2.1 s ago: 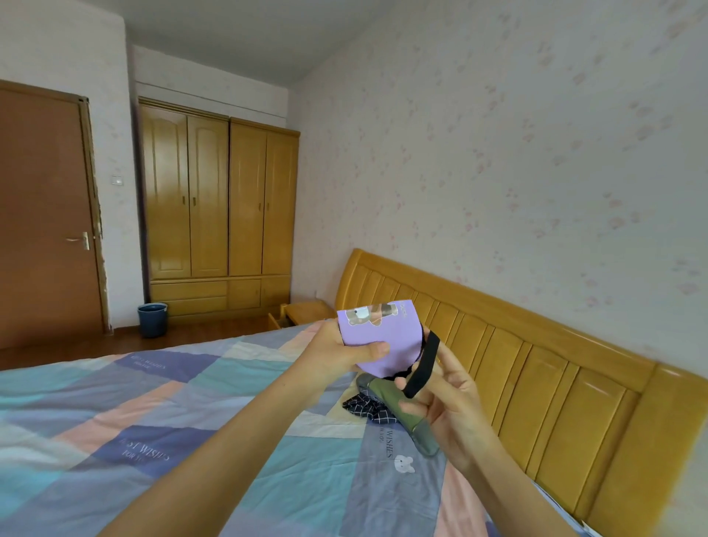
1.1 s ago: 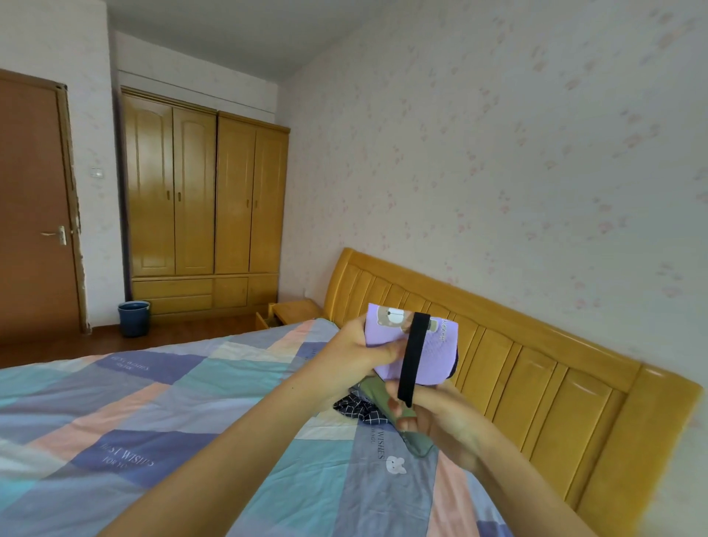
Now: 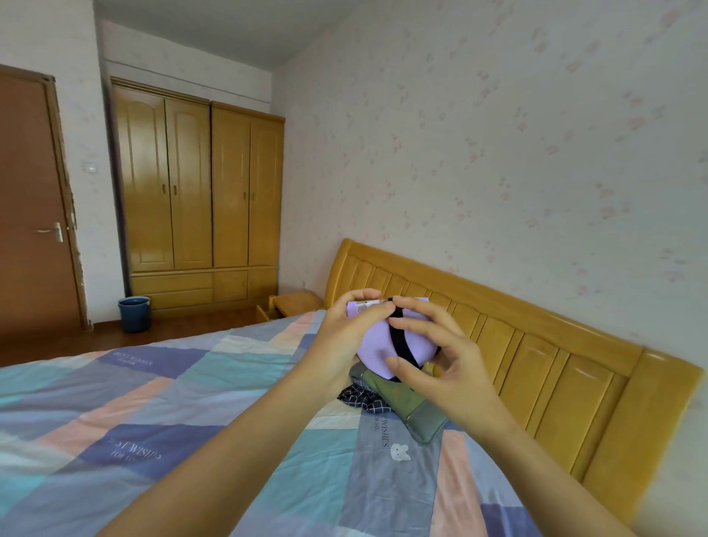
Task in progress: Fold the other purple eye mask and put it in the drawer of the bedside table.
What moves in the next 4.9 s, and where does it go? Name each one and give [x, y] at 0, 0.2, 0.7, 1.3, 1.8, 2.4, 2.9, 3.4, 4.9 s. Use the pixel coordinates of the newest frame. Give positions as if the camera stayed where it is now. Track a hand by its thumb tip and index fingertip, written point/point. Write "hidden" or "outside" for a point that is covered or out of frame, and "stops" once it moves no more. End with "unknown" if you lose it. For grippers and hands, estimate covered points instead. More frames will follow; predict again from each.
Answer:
purple eye mask with black strap: [392, 339] [385, 325] [380, 323] outside hidden hidden hidden hidden hidden
left hand: [391, 302]/[386, 295] [360, 281]/[363, 285] [293, 319]/[274, 301] unknown
right hand: [387, 358]/[386, 325] [384, 343]/[382, 310] [382, 345]/[378, 308] outside unknown

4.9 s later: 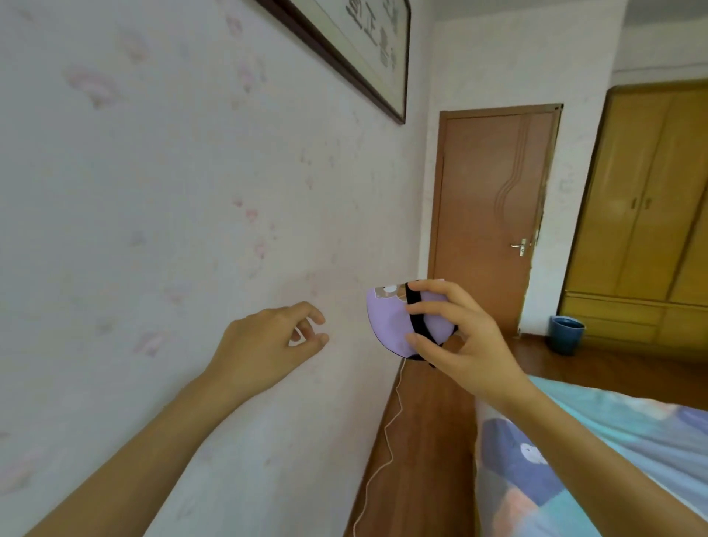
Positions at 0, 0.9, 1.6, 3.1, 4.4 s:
purple eye mask with black strap: [405, 319] [465, 236] [475, 216] [527, 205] [636, 216]
left hand: [331, 332]/[327, 322] [438, 236]/[436, 234] [458, 219]/[456, 218] [516, 208]/[516, 207] [632, 218]/[634, 217]
right hand: [409, 336]/[403, 311] [466, 241]/[463, 231] [476, 218]/[474, 213] [526, 208]/[526, 204] [637, 221]/[640, 217]

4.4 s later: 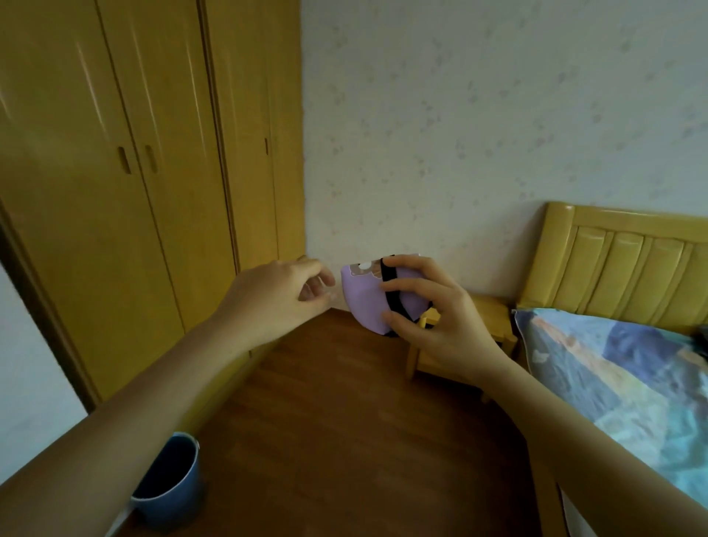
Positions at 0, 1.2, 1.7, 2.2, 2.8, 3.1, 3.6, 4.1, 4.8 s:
purple eye mask with black strap: [382, 295] [469, 257] [455, 290] [451, 324] [454, 353] [455, 358] [457, 348] [457, 348] hidden
wooden bedside table drawer: [426, 324] [426, 324] [426, 324] [426, 324] [426, 324] [426, 324] [426, 324] [458, 342] [459, 335]
left hand: [338, 293]/[337, 284] [451, 250]/[450, 251] [447, 285]/[447, 286] [447, 319]/[447, 321] [446, 339]/[445, 339] [447, 342]/[447, 343] [456, 339]/[456, 331] [450, 346]/[457, 326] [446, 332]/[451, 326]
right hand: [386, 313]/[379, 288] [471, 257]/[469, 253] [456, 288]/[454, 286] [451, 322]/[450, 319] [450, 347]/[451, 348] [452, 347]/[453, 350] [463, 345]/[462, 344] [457, 343]/[462, 331] [463, 337]/[464, 325]

